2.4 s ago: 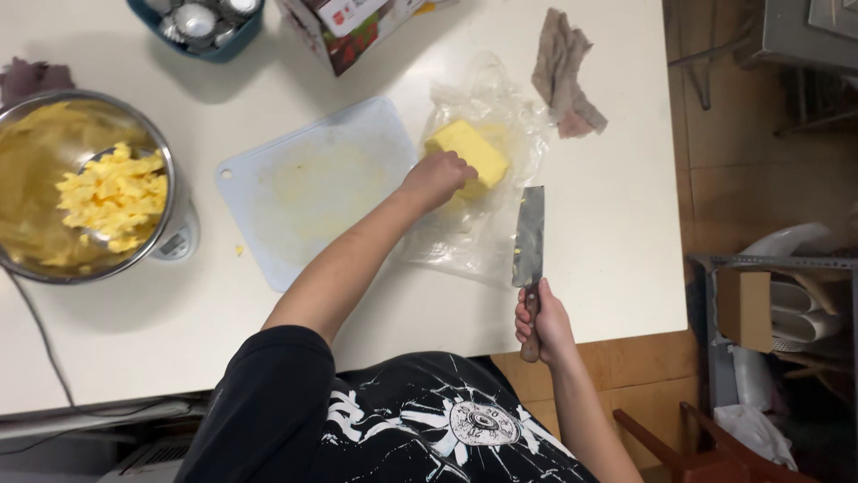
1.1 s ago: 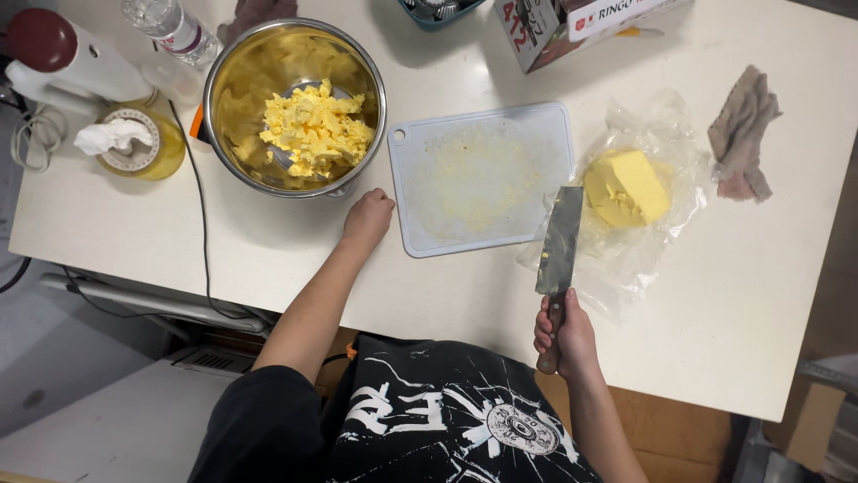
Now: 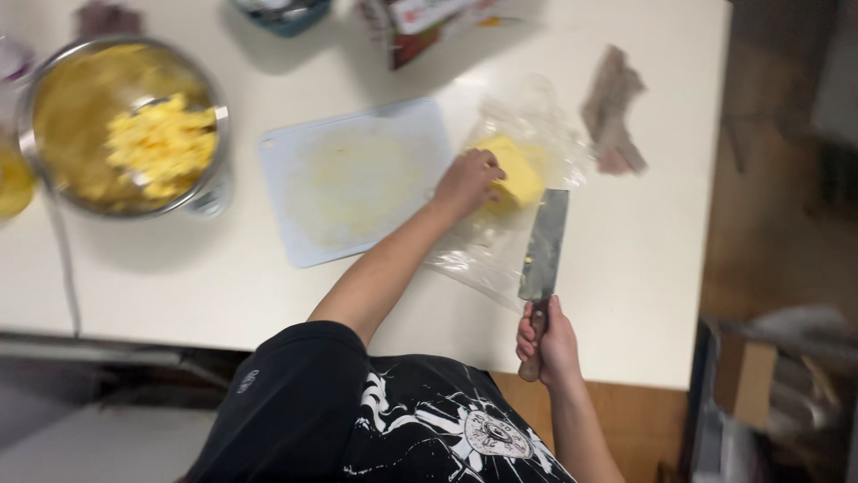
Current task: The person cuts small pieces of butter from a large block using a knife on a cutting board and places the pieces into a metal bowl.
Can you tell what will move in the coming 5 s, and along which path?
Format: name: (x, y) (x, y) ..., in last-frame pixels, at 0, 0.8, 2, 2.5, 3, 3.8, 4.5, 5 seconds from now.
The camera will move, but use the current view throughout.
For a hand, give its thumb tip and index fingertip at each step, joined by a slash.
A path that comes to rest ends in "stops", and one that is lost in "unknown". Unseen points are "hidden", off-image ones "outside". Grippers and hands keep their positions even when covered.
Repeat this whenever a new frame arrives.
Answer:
wooden-handled knife: (542, 271) (395, 247) (416, 252) (523, 285) (550, 290) (561, 283) (555, 280) (532, 277)
small butter piece: hidden hidden (204, 149) (443, 247) (505, 208) hidden hidden hidden
left hand: (495, 197)/(501, 180) (158, 130)/(162, 106) (191, 161)/(192, 140) (443, 252)/(444, 240) (491, 204)/(495, 204) (543, 213)/(543, 188) (495, 220)/(528, 178) (468, 183)/(461, 112)
right hand: (556, 297)/(528, 313) (413, 269)/(391, 293) (433, 274)/(409, 295) (537, 307)/(509, 324) (560, 313)/(532, 325) (570, 309)/(543, 319) (565, 308)/(536, 318) (546, 300)/(519, 317)

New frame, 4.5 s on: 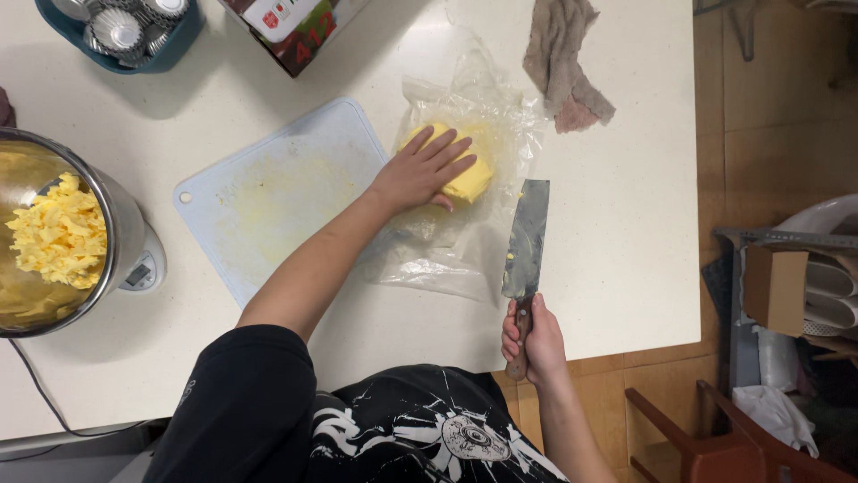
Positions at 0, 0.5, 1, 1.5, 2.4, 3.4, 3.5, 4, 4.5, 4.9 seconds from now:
wooden-handled knife: (524, 266) (495, 272) (330, 210) (329, 225) (334, 308) (349, 259) (342, 253) (361, 259) (381, 260) (398, 244)
left hand: (447, 212)/(470, 156) (392, 195)/(353, 121) (243, 300)/(249, 293) (300, 268)/(301, 256) (344, 278)/(335, 243) (383, 326)/(369, 270) (382, 321)/(361, 260) (381, 303)/(353, 239) (348, 276)/(315, 220) (276, 265)/(278, 225)
right hand: (540, 294)/(512, 312) (516, 293)/(492, 318) (358, 258)/(361, 233) (350, 279)/(355, 249) (387, 326)/(367, 306) (394, 299)/(394, 275) (390, 296)/(390, 275) (399, 298)/(400, 278) (423, 305)/(425, 283) (429, 284)/(409, 295)

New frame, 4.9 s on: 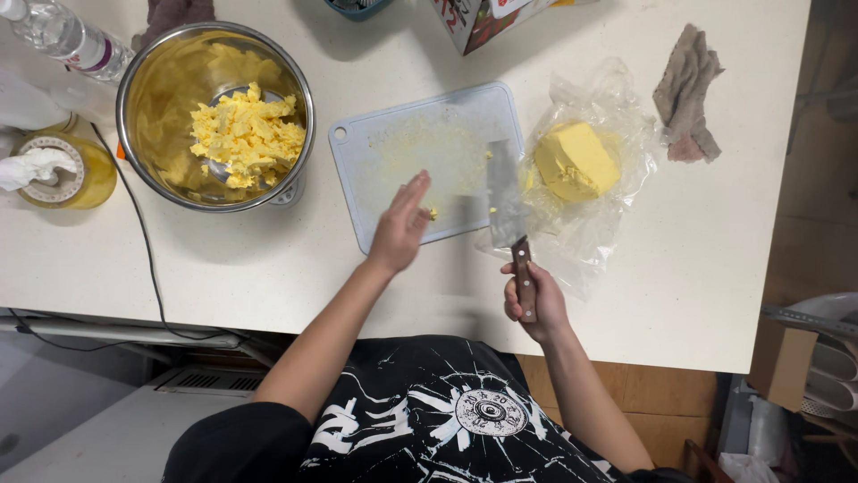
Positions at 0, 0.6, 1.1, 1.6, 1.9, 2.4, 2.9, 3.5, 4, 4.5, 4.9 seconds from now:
wooden-handled knife: (511, 224) (480, 243) (496, 273) (493, 259) (396, 203) (277, 173) (290, 151) (303, 138) (332, 141) (386, 176) (305, 192)
left hand: (426, 207)/(425, 176) (455, 258)/(463, 217) (441, 230)/(443, 206) (420, 201)/(425, 186) (207, 123)/(239, 106) (174, 125)/(230, 108) (172, 132)/(226, 118) (280, 152)/(262, 115) (246, 151)/(249, 148) (228, 105)/(244, 97) (159, 90)/(243, 86)
right hand: (531, 266)/(507, 272) (515, 271)/(492, 286) (527, 304)/(503, 316) (521, 292)/(497, 304) (429, 252)/(417, 255) (325, 225)/(333, 223) (327, 203)/(340, 204) (350, 173)/(330, 194) (377, 183)/(358, 199) (423, 222)/(400, 231) (347, 239)/(352, 252)

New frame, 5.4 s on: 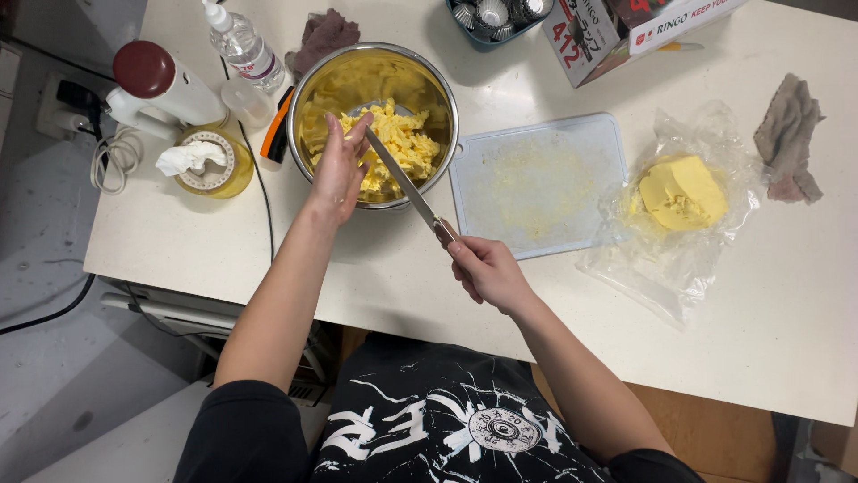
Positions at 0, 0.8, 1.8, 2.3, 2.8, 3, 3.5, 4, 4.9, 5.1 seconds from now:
wooden-handled knife: (418, 201) (461, 193) (457, 199) (490, 225) (669, 310) (739, 321) (768, 280) (765, 269) (801, 299) (801, 299)
large butter block: (681, 193) (681, 193) (681, 193) (681, 193) (681, 193) (681, 193) (681, 193) (681, 193) (699, 237) (702, 237)
clear plastic wrap sheet: (688, 186) (688, 186) (688, 186) (688, 186) (688, 186) (688, 186) (688, 186) (683, 224) (693, 221) (663, 222)
left hand: (325, 118)/(371, 116) (370, 138)/(370, 123) (363, 132)/(355, 99) (362, 145)/(365, 140) (500, 246)/(503, 232) (553, 290)/(555, 276) (598, 267)/(613, 238) (606, 278)/(606, 275) (645, 231)/(638, 222) (652, 192)/(654, 174)
right hand: (453, 242)/(449, 262) (487, 248)/(493, 229) (482, 251)/(481, 242) (502, 264)/(493, 259) (625, 356)/(610, 363) (690, 365)/(663, 374) (705, 321)/(701, 317) (705, 314)/(703, 304) (685, 340)/(701, 324) (710, 259)/(707, 255)

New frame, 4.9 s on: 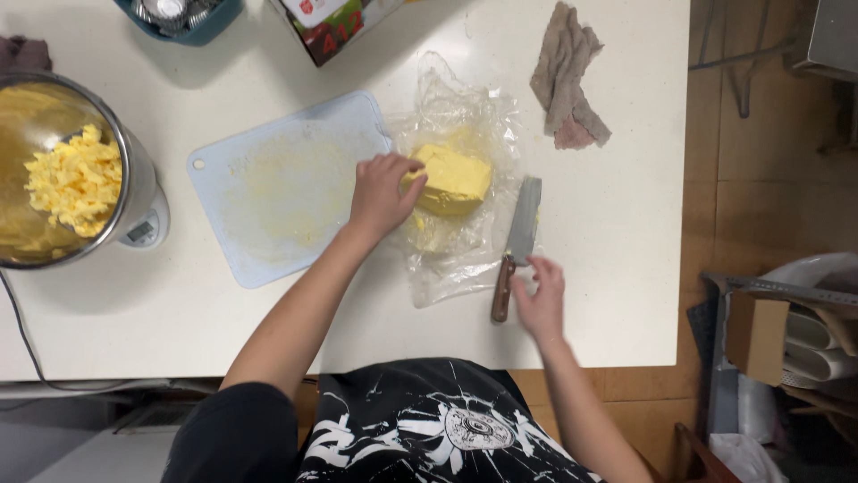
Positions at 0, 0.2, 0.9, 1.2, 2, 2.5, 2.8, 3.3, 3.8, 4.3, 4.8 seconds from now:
large butter block: (449, 180) (449, 179) (449, 179) (449, 179) (441, 178) (439, 183) (445, 182) (470, 197) (488, 220) (468, 229) (398, 241)
clear plastic wrap sheet: (449, 161) (452, 163) (466, 164) (447, 199) (445, 219) (438, 220) (446, 220) (467, 236) (471, 251) (472, 259) (421, 251)
left hand: (423, 180)/(418, 171) (442, 131)/(441, 110) (417, 107)/(419, 105) (363, 246)/(368, 244) (415, 182)/(400, 194) (387, 213)/(377, 198) (414, 222)/(402, 176) (427, 218)/(400, 173) (453, 230)/(446, 216) (453, 226)/(420, 195) (388, 226)/(396, 207)
right hand: (514, 277)/(528, 257) (508, 192)/(511, 186) (555, 159)/(559, 158) (496, 300)/(501, 302) (435, 216)/(468, 156) (459, 224)/(466, 161) (463, 219)/(472, 163) (490, 231)/(476, 209) (494, 251)/(489, 210) (508, 243)/(462, 222) (486, 220)/(465, 216)

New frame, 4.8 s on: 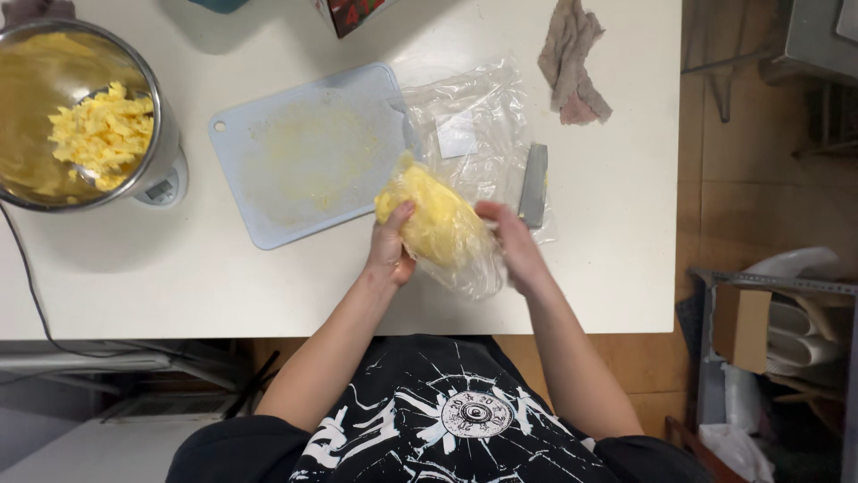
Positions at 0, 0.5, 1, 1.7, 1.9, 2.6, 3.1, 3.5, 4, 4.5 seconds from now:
large butter block: (426, 215) (407, 209) (441, 247) (546, 314) (540, 329) (491, 306) (567, 313) (515, 252) (488, 183) (488, 136)
clear plastic wrap sheet: (442, 231) (413, 214) (450, 254) (538, 315) (532, 326) (478, 303) (551, 318) (500, 256) (477, 188) (477, 142)
clear plastic bag: (472, 150) (472, 150) (472, 150) (472, 150) (472, 150) (472, 150) (483, 177) (497, 178) (470, 180) (501, 156)
left hand: (412, 206)/(417, 192) (389, 206)/(384, 195) (387, 241)/(381, 181) (522, 388)/(542, 306) (511, 384)/(562, 293) (491, 308)/(466, 265) (473, 235)/(476, 203) (470, 217)/(474, 205) (481, 228)/(474, 231) (510, 240)/(503, 240)
right hand: (503, 206)/(480, 205) (425, 240)/(486, 200) (467, 259)/(467, 230) (536, 301)/(498, 280) (546, 295)/(510, 282) (503, 289)/(474, 273) (577, 327)/(543, 299) (511, 248)/(491, 234) (482, 191)/(489, 174) (485, 155)/(477, 141)

